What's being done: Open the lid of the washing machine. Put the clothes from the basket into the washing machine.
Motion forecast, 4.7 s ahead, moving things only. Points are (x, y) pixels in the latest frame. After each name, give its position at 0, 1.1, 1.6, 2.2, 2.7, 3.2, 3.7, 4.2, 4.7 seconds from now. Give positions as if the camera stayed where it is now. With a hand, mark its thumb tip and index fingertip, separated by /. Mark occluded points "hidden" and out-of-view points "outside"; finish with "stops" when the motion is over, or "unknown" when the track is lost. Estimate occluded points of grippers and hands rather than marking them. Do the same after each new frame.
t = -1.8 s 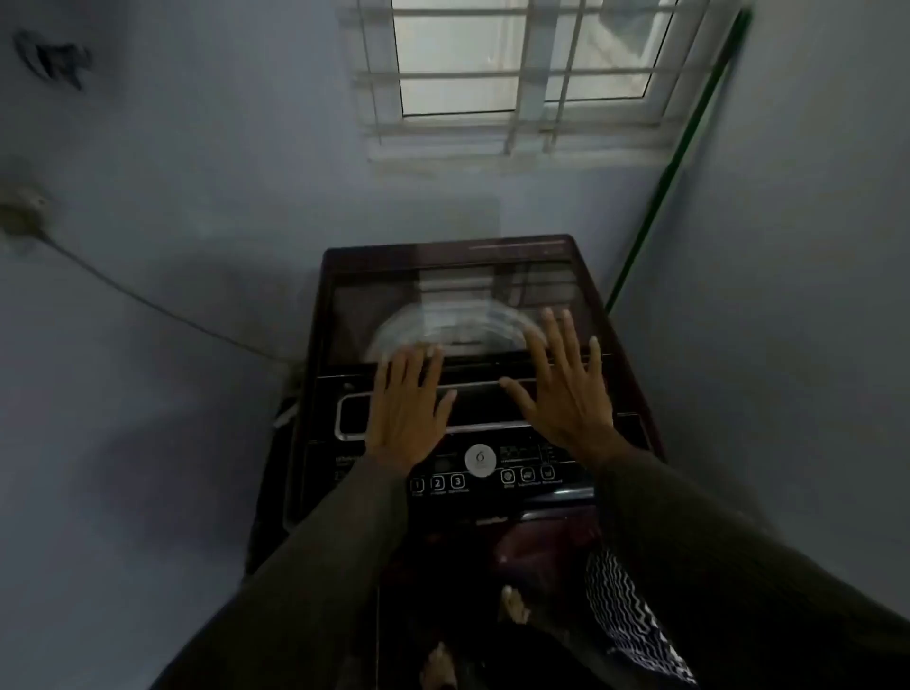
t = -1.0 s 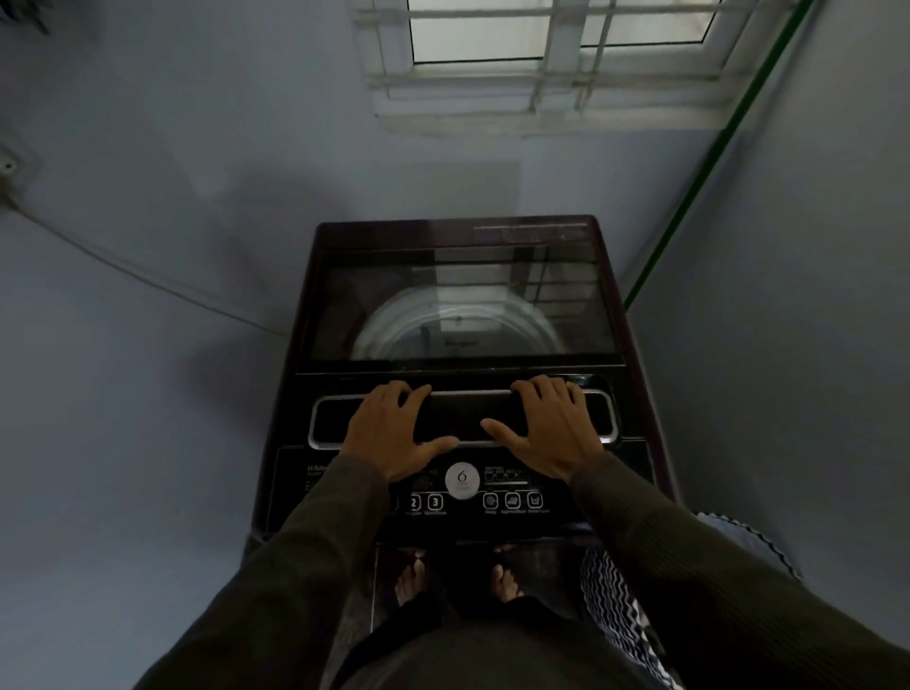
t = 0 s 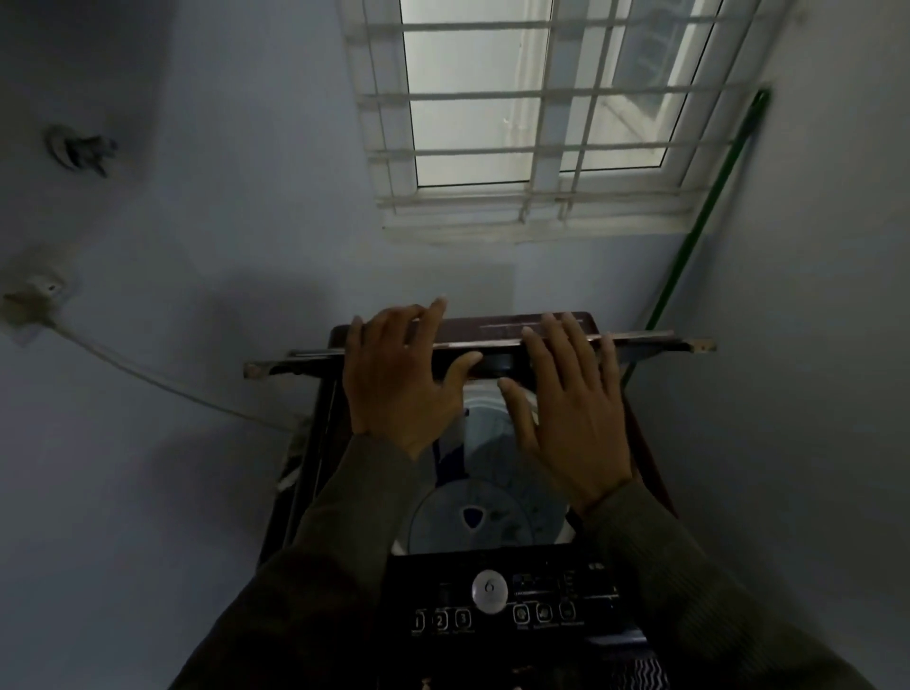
glass washing machine lid: (478, 353) (472, 274) (468, 265) (470, 271) (467, 256) stops
left hand: (473, 351)/(436, 301) (477, 244)/(439, 162) (471, 214)/(438, 142) (469, 210)/(437, 145) (473, 241)/(442, 182) (541, 405)/(522, 356) (693, 562)/(682, 493) outside/(843, 625) outside/(783, 665)
right hand: (510, 377)/(533, 331) (475, 228)/(507, 147) (463, 203)/(491, 131) (457, 192)/(487, 139) (470, 232)/(496, 180) (543, 388)/(582, 348) (694, 584)/(743, 552) outside/(835, 684) outside

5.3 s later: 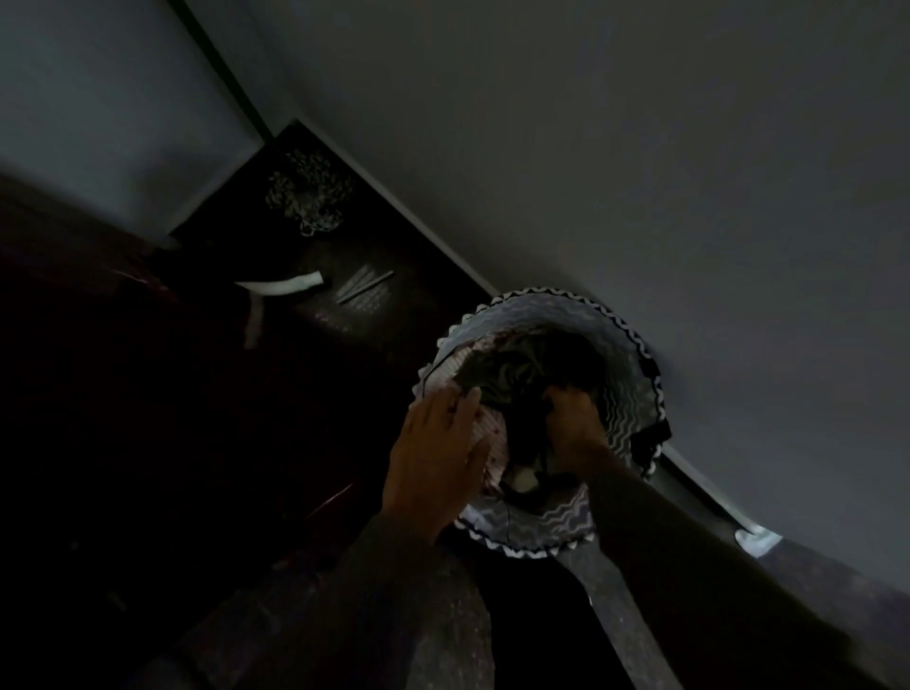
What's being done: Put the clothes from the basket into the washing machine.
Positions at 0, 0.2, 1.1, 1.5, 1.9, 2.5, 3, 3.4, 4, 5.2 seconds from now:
olive green garment: (529, 377) (535, 392) hidden hidden hidden hidden outside outside outside hidden
right hand: (554, 415)/(546, 396) (571, 398)/(562, 379) unknown

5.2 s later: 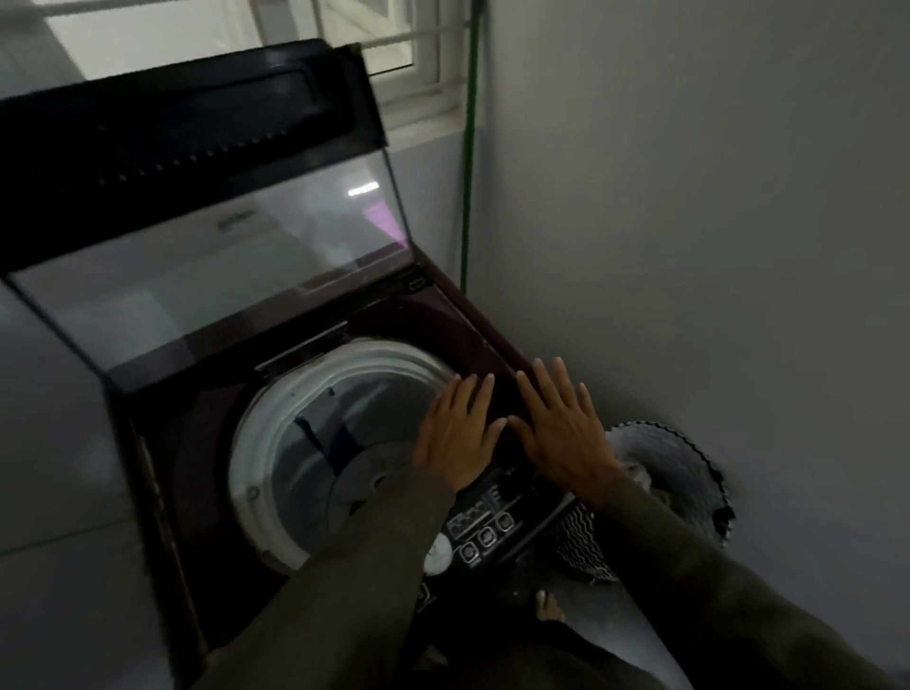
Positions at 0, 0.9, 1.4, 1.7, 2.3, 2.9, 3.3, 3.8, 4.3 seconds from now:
pink striped garment: (636, 477) (636, 477) (636, 477) (620, 465) (633, 467) (698, 426) (682, 368) (654, 322) (486, 323)
left hand: (504, 415)/(487, 374) (673, 458)/(660, 424) (640, 488)/(619, 472) (624, 489)/(606, 470) (644, 482)/(610, 461) (705, 425)/(702, 396) (716, 374)/(705, 347) (671, 324)/(647, 302) (474, 359)/(460, 310)
right hand: (513, 414)/(523, 372) (671, 480)/(683, 454) (623, 511)/(626, 479) unknown

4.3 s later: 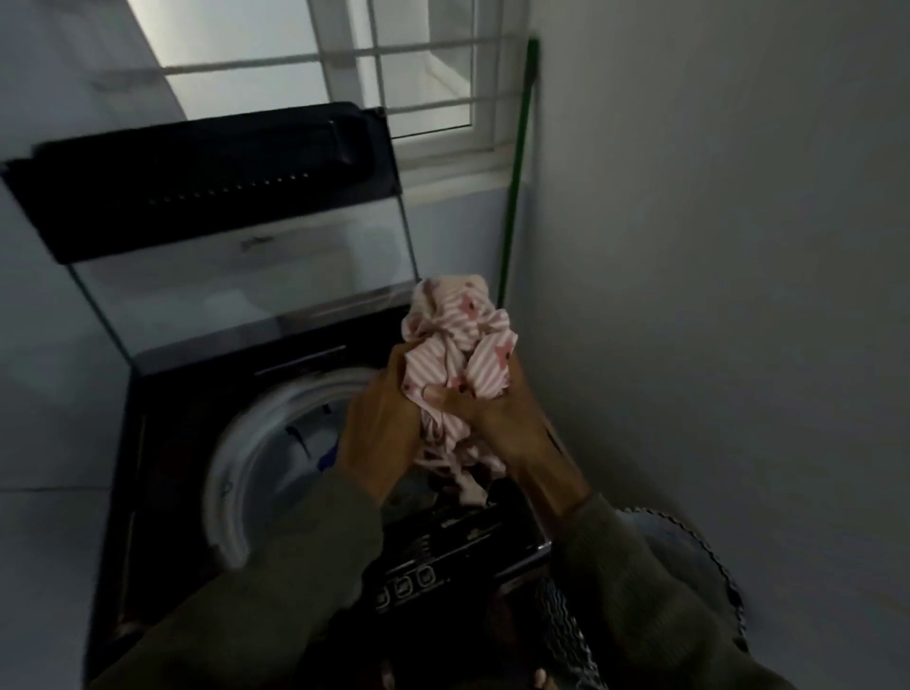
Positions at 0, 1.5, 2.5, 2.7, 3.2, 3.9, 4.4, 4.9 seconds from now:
pink striped garment: (458, 370) (307, 460) (325, 525) (316, 521) (311, 534) stops
left hand: (419, 401)/(416, 352) (294, 474)/(288, 436) (298, 507)/(293, 495) (307, 507)/(301, 497) (321, 473)/(319, 446) (524, 492)/(516, 436) (674, 575)/(652, 529) (646, 606)/(625, 598)
right hand: (427, 397)/(453, 344) (308, 456)/(303, 447) (328, 504)/(341, 485) (312, 491)/(332, 478) (328, 491)/(348, 457) (531, 497)/(560, 453) (654, 584)/(665, 554) (647, 643)/(660, 593)

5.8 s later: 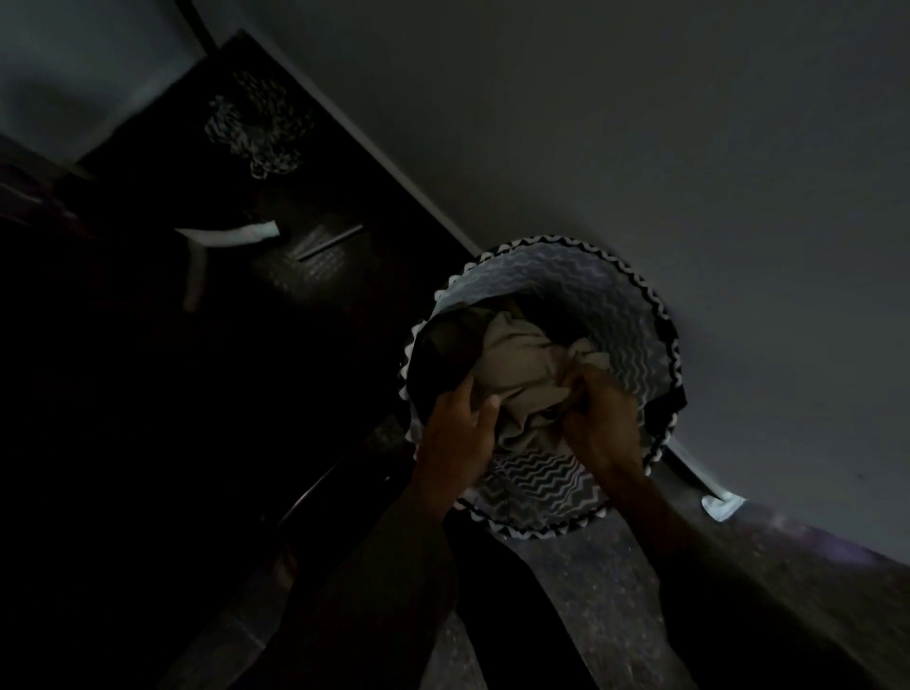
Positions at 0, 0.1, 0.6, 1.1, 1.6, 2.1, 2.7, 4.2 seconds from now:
beige garment: (529, 381) (526, 373) (513, 400) hidden hidden hidden hidden hidden
left hand: (501, 393)/(477, 371) (507, 375)/(480, 350) (527, 342)/(515, 329) unknown
right hand: (571, 407)/(563, 386) (572, 402)/(568, 384) (559, 440)/(553, 396) unknown

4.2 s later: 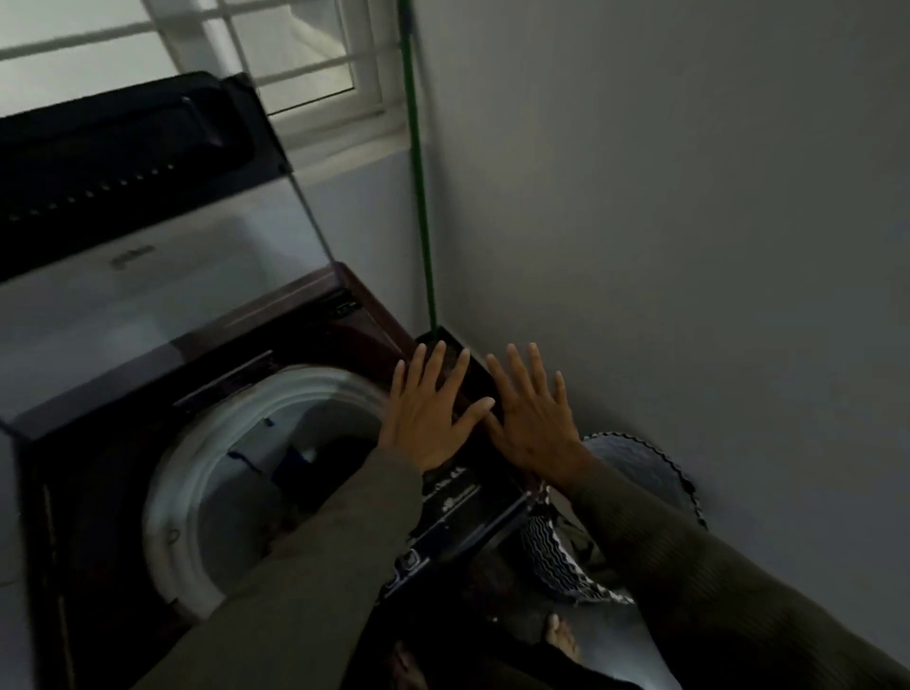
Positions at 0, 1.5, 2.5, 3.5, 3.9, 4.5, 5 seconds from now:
khaki brown garment: (572, 538) (572, 538) (577, 518) (622, 436) (646, 384) (456, 322) (257, 409)
left hand: (486, 399)/(464, 348) (589, 491)/(579, 478) (589, 501)/(578, 503) (634, 428)/(611, 407) (627, 358)/(644, 358) (462, 338)/(409, 292) (218, 438)/(221, 411)
right hand: (482, 403)/(494, 354) (590, 534)/(605, 503) (605, 531)/(611, 525) (623, 472)/(656, 451) (794, 435)/(703, 408) (505, 285)/(475, 282) (235, 410)/(262, 374)

